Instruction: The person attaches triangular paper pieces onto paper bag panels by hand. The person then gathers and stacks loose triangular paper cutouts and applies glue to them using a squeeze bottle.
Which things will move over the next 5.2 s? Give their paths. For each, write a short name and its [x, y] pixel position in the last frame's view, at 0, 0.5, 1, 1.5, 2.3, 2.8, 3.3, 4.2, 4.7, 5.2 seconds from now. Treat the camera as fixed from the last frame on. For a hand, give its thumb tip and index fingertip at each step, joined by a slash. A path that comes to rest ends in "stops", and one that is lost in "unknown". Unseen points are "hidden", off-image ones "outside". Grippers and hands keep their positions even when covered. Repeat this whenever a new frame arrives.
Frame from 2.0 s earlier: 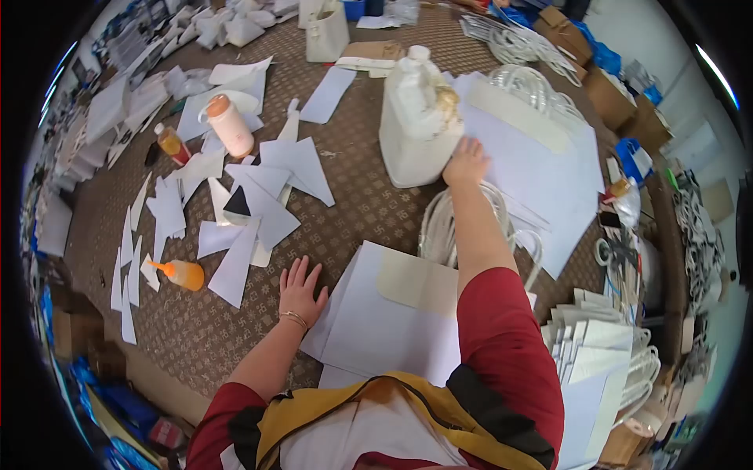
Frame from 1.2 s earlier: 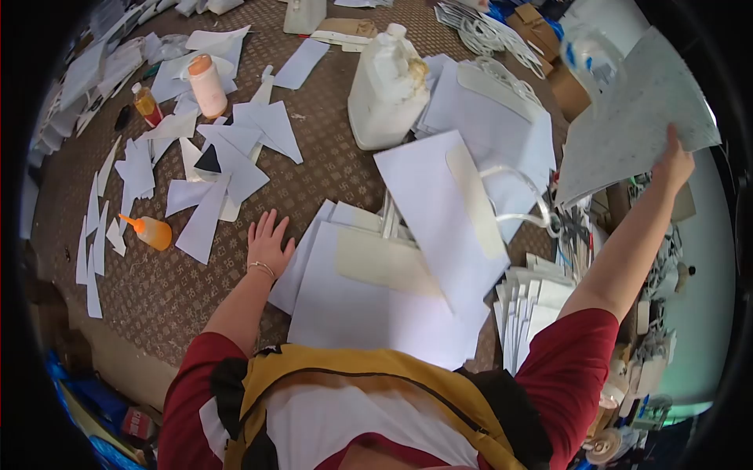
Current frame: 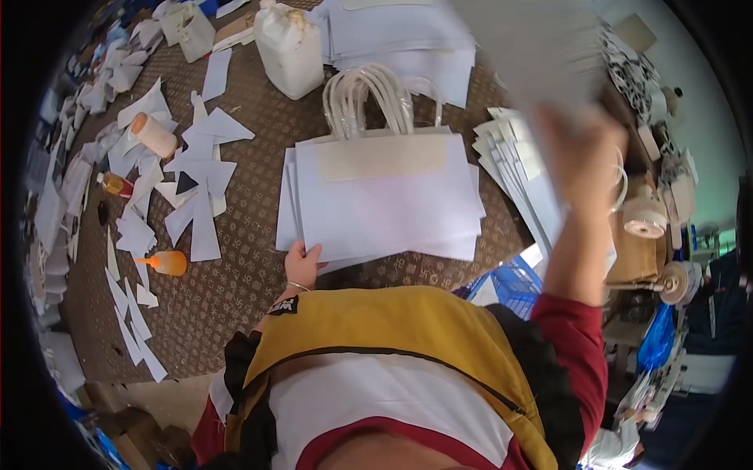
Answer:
white bag panel with handle: [535, 47] [391, 196] [382, 196] [386, 192] [371, 197] [368, 197] [366, 205] [380, 195] [364, 156] [366, 149]
stack of white bag panels with handles: [379, 206] [379, 206] [373, 209] [371, 208] [371, 203] [368, 200] [366, 209] [377, 203] [361, 167] [364, 159]
left hand: [316, 244]/[314, 242] [272, 201]/[275, 201] [313, 190]/[294, 178] [300, 196]/[281, 190] [327, 258]/[308, 236] [237, 318]/[225, 306] [184, 315]/[179, 308] [305, 187]/[307, 187] [291, 154]/[295, 152] [302, 144]/[283, 128]
right hand: [543, 116]/[549, 113] [450, 230]/[456, 224] [448, 163]/[472, 161] [451, 156]/[463, 150] [379, 180]/[385, 142] [383, 165]/[393, 132] [375, 201]/[386, 165] [426, 234]/[434, 237] [402, 195]/[417, 197] [399, 205]/[402, 210]

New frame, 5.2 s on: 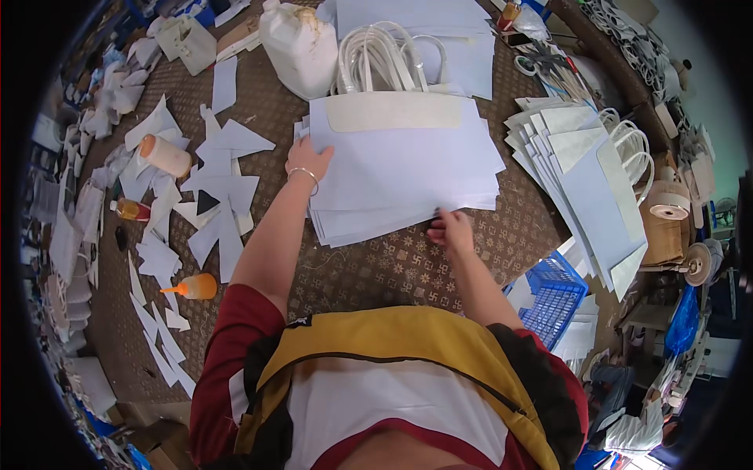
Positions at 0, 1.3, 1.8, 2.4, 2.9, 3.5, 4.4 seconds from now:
white bag panel with handle: [400, 153] [342, 305] stops
stack of white bag panels with handles: [397, 162] [373, 183] stops
triangular paper piece: [182, 378] [182, 378] [174, 372] [179, 388] [247, 339] [284, 339] [285, 338]
left hand: [330, 152]/[306, 136] [272, 306]/[267, 304] [177, 374]/[173, 373] [178, 398]/[178, 398] [250, 389]/[247, 389] [275, 324]/[263, 302] [278, 312]/[262, 289]
right hand: [438, 209]/[440, 213] [445, 296]/[458, 286] [312, 328]/[310, 305] [246, 356]/[249, 350] [262, 356]/[270, 354] [286, 345]/[292, 347] [288, 342]/[297, 343]

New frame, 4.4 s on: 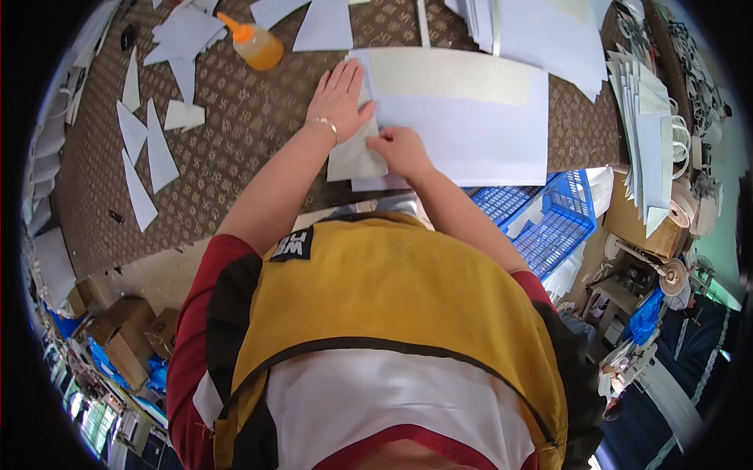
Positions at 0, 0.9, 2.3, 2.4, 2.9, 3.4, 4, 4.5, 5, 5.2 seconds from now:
triangular paper piece: [356, 143] [350, 144] [362, 142] [356, 126] stops
triangular paper piece: [159, 153] [159, 153] [159, 153] [159, 153] [159, 153] [156, 177] [533, 121] [530, 143] stops
left hand: [369, 101]/[357, 67] [366, 102]/[358, 66] [401, 113]/[376, 68] [401, 71]/[373, 30] [152, 170]/[149, 169] [141, 199]/[142, 198] [535, 175]/[551, 163] [538, 121]/[543, 93] [539, 120]/[540, 88] [539, 120]/[540, 87]
right hand: [371, 143]/[378, 150] [362, 172]/[384, 173] [448, 163]/[459, 130] [444, 163]/[456, 130] [446, 162]/[458, 128] [451, 158]/[459, 127] [545, 133]/[541, 134] [542, 141]/[540, 143] stops

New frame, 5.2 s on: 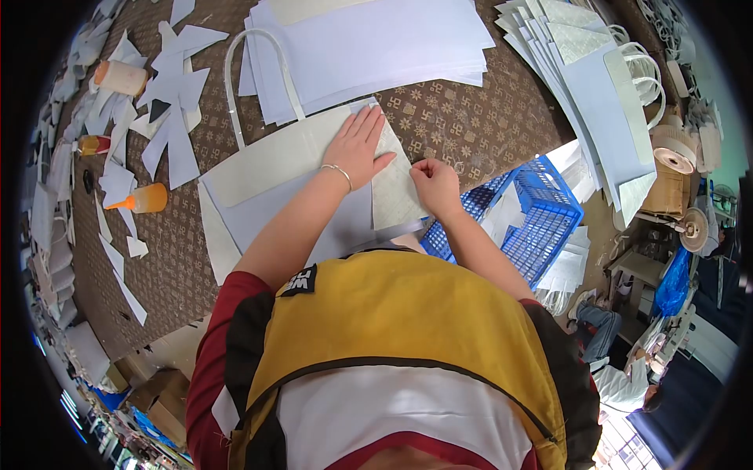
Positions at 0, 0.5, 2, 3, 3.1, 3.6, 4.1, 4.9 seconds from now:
white bag panel with handle: [306, 186] [306, 186] [306, 186] [306, 186] [306, 186] [306, 186] [306, 186] [295, 213]
triangular paper piece: [216, 237] [216, 237] [216, 237] [216, 237] [216, 237] [216, 237] [216, 237] [202, 272]
triangular paper piece: [394, 184] [399, 183] [406, 185] [404, 200] [400, 180] [392, 189] [392, 189] [392, 177]
right hand: [413, 171]/[415, 171] [418, 168]/[420, 168] [433, 198]/[438, 194] [367, 178]/[394, 120] [361, 185]/[378, 138] [352, 123]/[364, 90] [362, 184]/[384, 140] [384, 214]/[406, 184]

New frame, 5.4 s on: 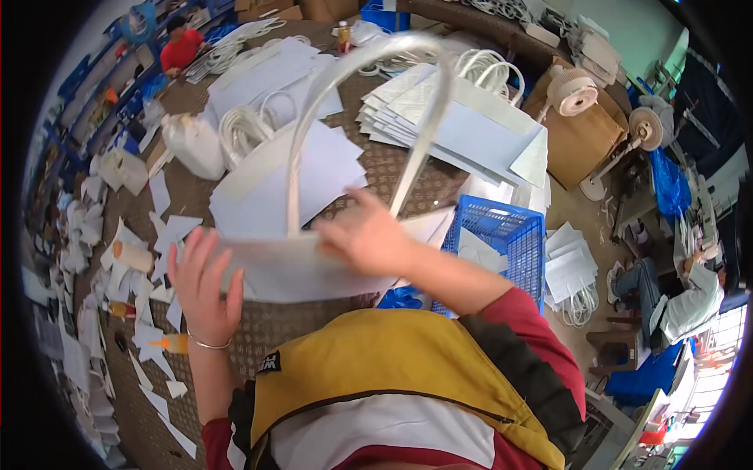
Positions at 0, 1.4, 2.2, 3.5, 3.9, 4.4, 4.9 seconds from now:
white bag panel with handle: [318, 264] [453, 122] stops
white bag panel with handle: [282, 176] [275, 194] [293, 256] [215, 374] [261, 341] [284, 327] [284, 327]
triangular paper piece: [181, 437] [181, 437] [181, 437] [182, 379] [217, 352] [240, 367] [246, 369]
left hand: [239, 270]/[232, 256] [306, 274]/[290, 259] [202, 370]/[204, 371] [217, 408]/[209, 402] [242, 385]/[236, 377] [214, 354]/[211, 347] [230, 346]/[217, 331]
right hand: [329, 246]/[319, 226] [269, 168]/[259, 149] [265, 210]/[265, 198] [199, 373]/[208, 376] [239, 340]/[249, 345] [234, 364]/[241, 369] [238, 362]/[245, 367]

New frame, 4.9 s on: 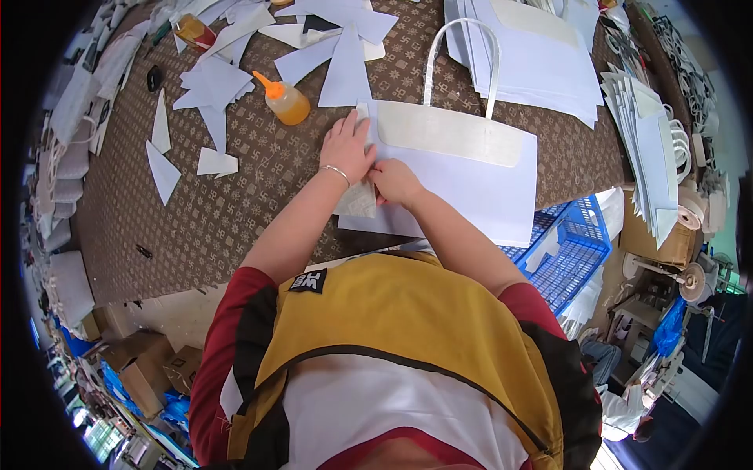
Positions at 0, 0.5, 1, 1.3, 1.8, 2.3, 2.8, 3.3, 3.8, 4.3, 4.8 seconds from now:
triangular paper piece: [358, 186] [359, 186] [358, 185] [356, 184] [355, 186] [351, 187] [351, 185] [350, 187] [351, 170] [339, 170] [339, 170]
right hand: [370, 175]/[372, 185] [373, 174]/[371, 182] [378, 182]/[383, 193] [455, 255]/[461, 261] [386, 230]/[384, 200] [370, 247]/[357, 211] [370, 248]/[357, 211] [371, 246]/[357, 210] [427, 209]/[432, 184] [454, 197]/[465, 173] [453, 193]/[465, 171]

